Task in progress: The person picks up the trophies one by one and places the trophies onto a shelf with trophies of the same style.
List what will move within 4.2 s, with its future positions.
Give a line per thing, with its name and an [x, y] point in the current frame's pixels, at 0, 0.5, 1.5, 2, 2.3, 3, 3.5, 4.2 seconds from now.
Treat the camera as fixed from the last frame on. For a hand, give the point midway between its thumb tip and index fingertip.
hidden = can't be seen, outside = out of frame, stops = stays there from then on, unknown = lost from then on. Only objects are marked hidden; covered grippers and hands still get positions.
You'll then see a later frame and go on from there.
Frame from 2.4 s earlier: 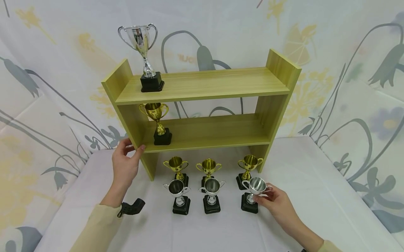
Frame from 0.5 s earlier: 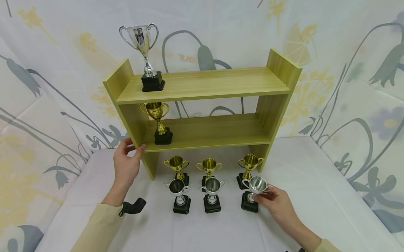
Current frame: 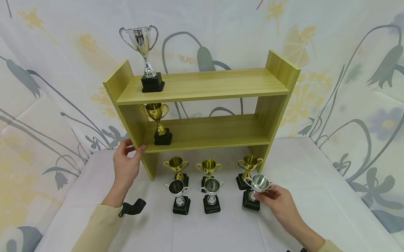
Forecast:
silver trophy with black base: [256, 192] [258, 191] [261, 186] [261, 183] [260, 181] [258, 176] [257, 174] [258, 167]
right hand: [255, 191] [258, 191] [261, 185] [261, 182] [260, 180] [258, 176] [257, 175] [258, 169]

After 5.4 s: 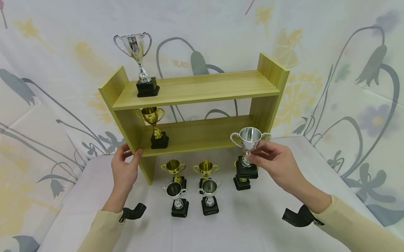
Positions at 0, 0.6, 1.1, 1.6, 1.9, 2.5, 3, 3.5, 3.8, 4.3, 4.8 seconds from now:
silver trophy with black base: [249, 153] [246, 147] [246, 138] [245, 132] [242, 125] [235, 116] [233, 110] [230, 100] [223, 95] [209, 91] [201, 88]
right hand: [249, 154] [246, 150] [247, 141] [247, 134] [243, 129] [236, 119] [234, 114] [232, 103] [225, 97] [211, 95] [203, 92]

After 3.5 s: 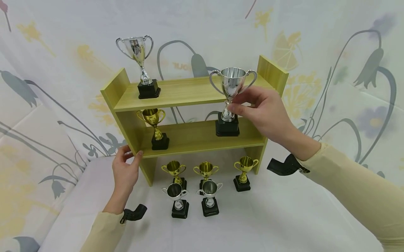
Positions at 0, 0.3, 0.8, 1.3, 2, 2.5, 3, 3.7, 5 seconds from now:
silver trophy with black base: [230, 102] [223, 96] [209, 92] [202, 89] [198, 75] [194, 72] [191, 70] [186, 67] [178, 65]
right hand: [232, 104] [225, 99] [211, 96] [203, 93] [199, 78] [195, 76] [192, 72] [187, 66] [179, 64]

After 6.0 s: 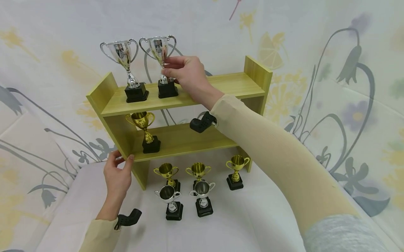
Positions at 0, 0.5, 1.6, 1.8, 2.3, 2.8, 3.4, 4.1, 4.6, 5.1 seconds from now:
right hand: [164, 67] [164, 67] [171, 69] [174, 69] [179, 74] [188, 85] [197, 107] [211, 137] [218, 154] [220, 167]

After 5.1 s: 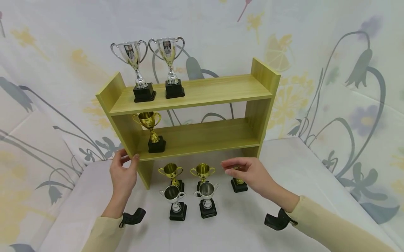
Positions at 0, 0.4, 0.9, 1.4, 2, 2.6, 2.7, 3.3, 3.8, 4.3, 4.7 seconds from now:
right hand: [225, 168] [225, 177] [222, 186] [218, 192] [213, 197] [210, 199] [210, 199] [208, 198] stops

